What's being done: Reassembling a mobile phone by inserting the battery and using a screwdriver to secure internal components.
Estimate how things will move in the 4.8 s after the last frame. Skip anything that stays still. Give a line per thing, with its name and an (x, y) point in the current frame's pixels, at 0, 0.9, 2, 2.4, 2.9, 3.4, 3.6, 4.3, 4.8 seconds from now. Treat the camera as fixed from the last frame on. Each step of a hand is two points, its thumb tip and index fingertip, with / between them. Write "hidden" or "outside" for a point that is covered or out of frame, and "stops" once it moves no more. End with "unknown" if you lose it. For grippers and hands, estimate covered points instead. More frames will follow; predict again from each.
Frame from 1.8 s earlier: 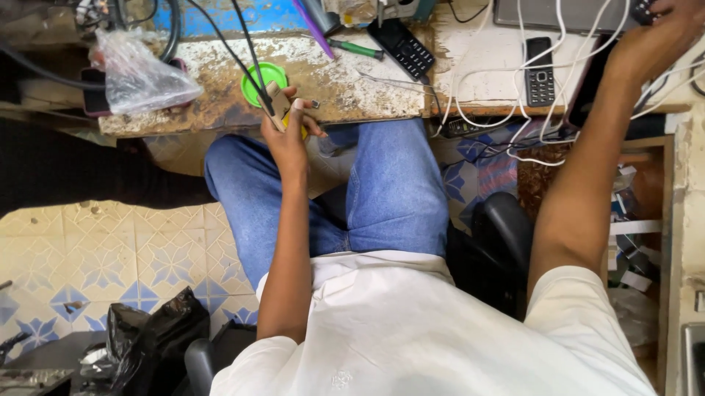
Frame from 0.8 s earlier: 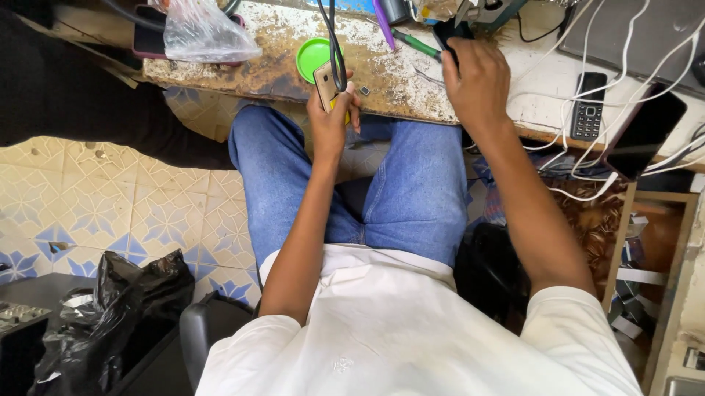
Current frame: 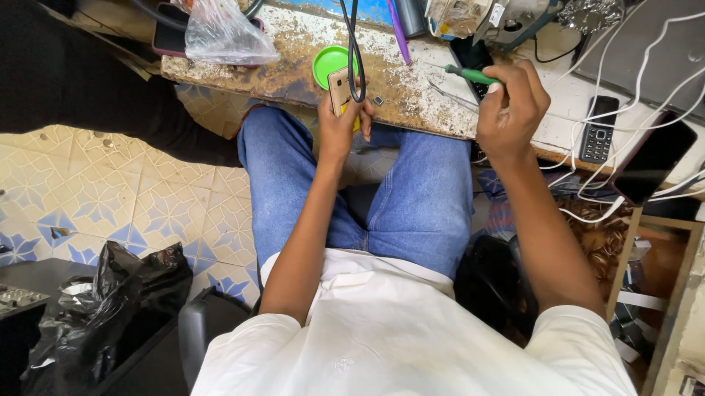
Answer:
gold phone with yellow label: (344, 96) (341, 97) (366, 125) (371, 130) (372, 130) (373, 130) (372, 130) (364, 129) (349, 123)
green screwdriver: (469, 75) (450, 85) (446, 131) (438, 134) (435, 137) (435, 136) (436, 134) (439, 141) (397, 188)
left hand: (363, 93)/(364, 86) (360, 92)/(365, 83) (383, 119)/(392, 94) (388, 125)/(400, 95) (386, 126)/(403, 95) (389, 129)/(403, 98) (391, 130)/(404, 100) (378, 123)/(394, 92) (321, 101)/(374, 86)
right hand: (498, 81)/(485, 71) (477, 87)/(464, 82) (461, 153)/(459, 148) (452, 154)/(447, 152) (449, 155)/(442, 154) (449, 155)/(444, 150) (450, 153)/(446, 149) (452, 161)/(449, 154) (416, 198)/(409, 193)

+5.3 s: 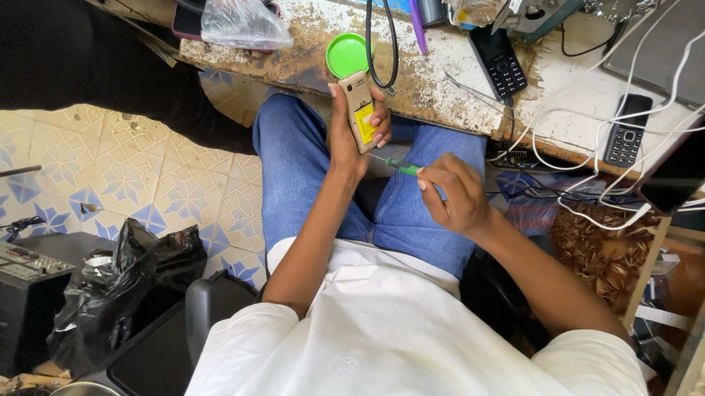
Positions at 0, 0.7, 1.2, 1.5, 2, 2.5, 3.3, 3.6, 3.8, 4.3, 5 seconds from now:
green screwdriver: (404, 168) (408, 162) (408, 159) (411, 159) (413, 157) (413, 157) stops
left hand: (329, 89)/(382, 94) (334, 89)/(378, 94) (342, 88)/(384, 97) (343, 88)/(385, 98) (347, 87)/(388, 98) (347, 87)/(387, 98) (352, 89)/(391, 100) (344, 86)/(385, 97) (348, 86)/(388, 98) (345, 85)/(389, 97) (337, 86)/(384, 99)
right hand: (421, 180)/(414, 174) (410, 171)/(416, 157) (418, 163)/(418, 159) (418, 163)/(426, 158) (413, 165)/(424, 153) (416, 162)/(420, 154) (415, 166)/(427, 155) (415, 163)/(426, 158) (413, 166)/(424, 151) (419, 166)/(422, 153) (420, 162)/(431, 161)

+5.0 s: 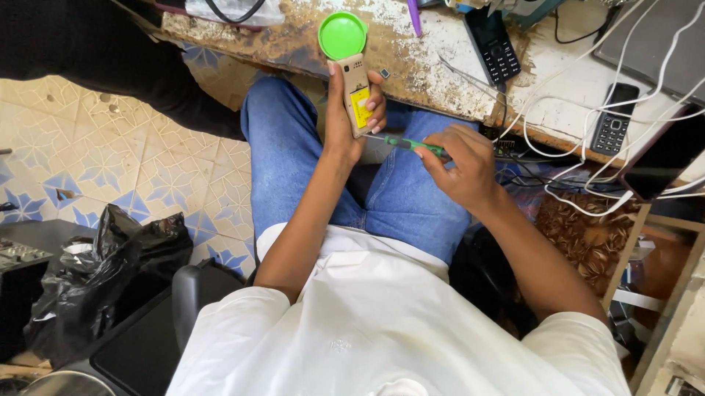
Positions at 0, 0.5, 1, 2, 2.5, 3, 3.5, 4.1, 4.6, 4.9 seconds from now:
gold phone with yellow label: (357, 96) (353, 94) (350, 93) (350, 92) (355, 96) (365, 100) (366, 99) (371, 100) stops
green screwdriver: (413, 145) (460, 103) (449, 89) (453, 89) (455, 92) (436, 104) stops
left hand: (331, 67)/(380, 82) (321, 65)/(373, 78) (318, 65)/(368, 77) (314, 65)/(364, 75) (322, 67)/(376, 73) (362, 73)/(402, 64) (367, 77)/(401, 62) (379, 83)/(401, 62) (382, 84)/(402, 63) (390, 87)/(403, 63)
right hand: (415, 147)/(426, 147) (471, 110)/(476, 108) (457, 100)/(458, 90) (463, 98)/(461, 89) (468, 108)/(466, 98) (446, 121)/(441, 116) stops

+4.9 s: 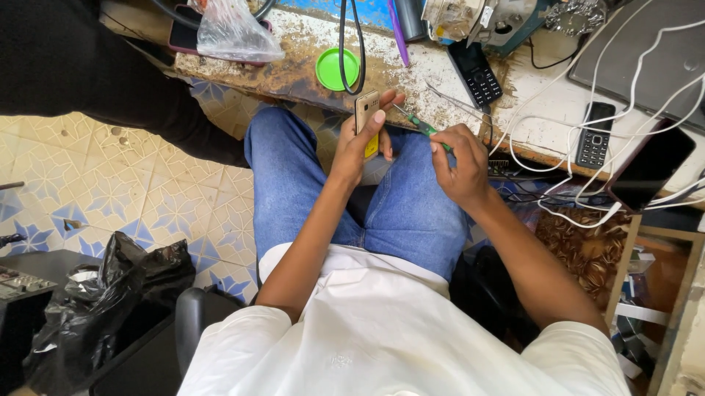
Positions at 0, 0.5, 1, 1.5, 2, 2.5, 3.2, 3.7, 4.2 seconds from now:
gold phone with yellow label: (368, 126) (364, 126) (337, 123) (343, 126) (347, 128) stops
green screwdriver: (425, 129) (440, 126) (405, 180) (405, 172) (404, 173) (402, 173) (407, 165) stops
left hand: (381, 114)/(392, 92) (343, 101)/(386, 85) (308, 96)/(348, 89) (315, 97)/(360, 88) (325, 98)/(374, 86) (329, 98)/(377, 87) (335, 97)/(380, 91) stops
right hand: (434, 141)/(431, 136) (449, 139)/(445, 133) (418, 186)/(412, 181) (415, 175)/(409, 172) (414, 176)/(413, 173) (410, 177)/(409, 176) (412, 168)/(413, 165) stops

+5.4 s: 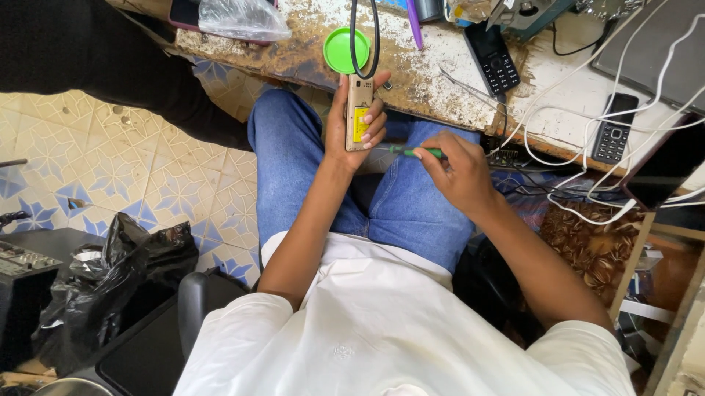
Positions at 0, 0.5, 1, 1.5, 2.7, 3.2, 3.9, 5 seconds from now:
green screwdriver: (413, 152) (413, 148) (412, 148) (412, 148) (413, 148) (413, 149) (418, 151) (456, 116)
left hand: (343, 79)/(390, 74) (346, 81)/(392, 75) (344, 80)/(391, 74) (341, 80)/(388, 74) (340, 80)/(387, 75) (340, 82)/(384, 75) (326, 82)/(372, 68) (355, 91)/(387, 79)
right hand: (417, 152)/(424, 150) (419, 144)/(427, 145) (416, 151)/(419, 145) (419, 144)/(426, 147) (415, 149)/(424, 146) (413, 151)/(422, 148) (412, 150)/(415, 145) (459, 121)/(460, 115)

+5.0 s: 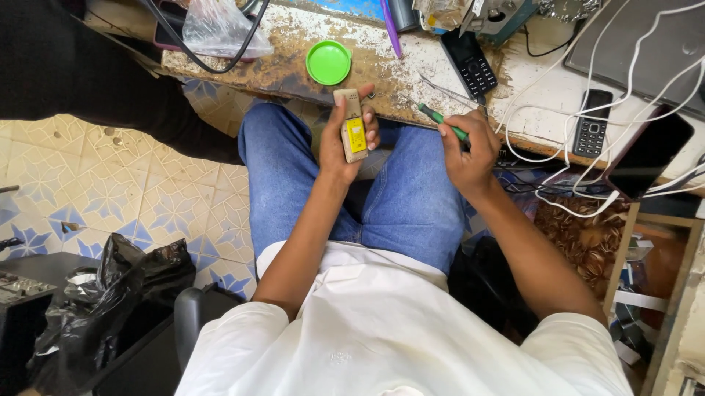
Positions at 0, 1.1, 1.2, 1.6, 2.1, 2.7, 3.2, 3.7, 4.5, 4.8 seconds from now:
gold phone with yellow label: (351, 125) (364, 131) stops
left hand: (340, 100)/(371, 86) (367, 111)/(394, 88) (368, 113)/(394, 89) (380, 118)/(396, 90) (378, 116)/(391, 88) (375, 115)/(392, 91) (374, 115)/(393, 91) (374, 115)/(393, 91) (376, 117)/(394, 88) (364, 110)/(386, 84)
right hand: (442, 123)/(442, 118) (436, 124)/(437, 120) (436, 124)/(437, 121) (428, 127)/(431, 123) (430, 124)/(434, 120) (431, 126)/(434, 122) (429, 126)/(434, 124) (431, 127)/(435, 124) (431, 126)/(435, 121) (442, 124)/(447, 119)

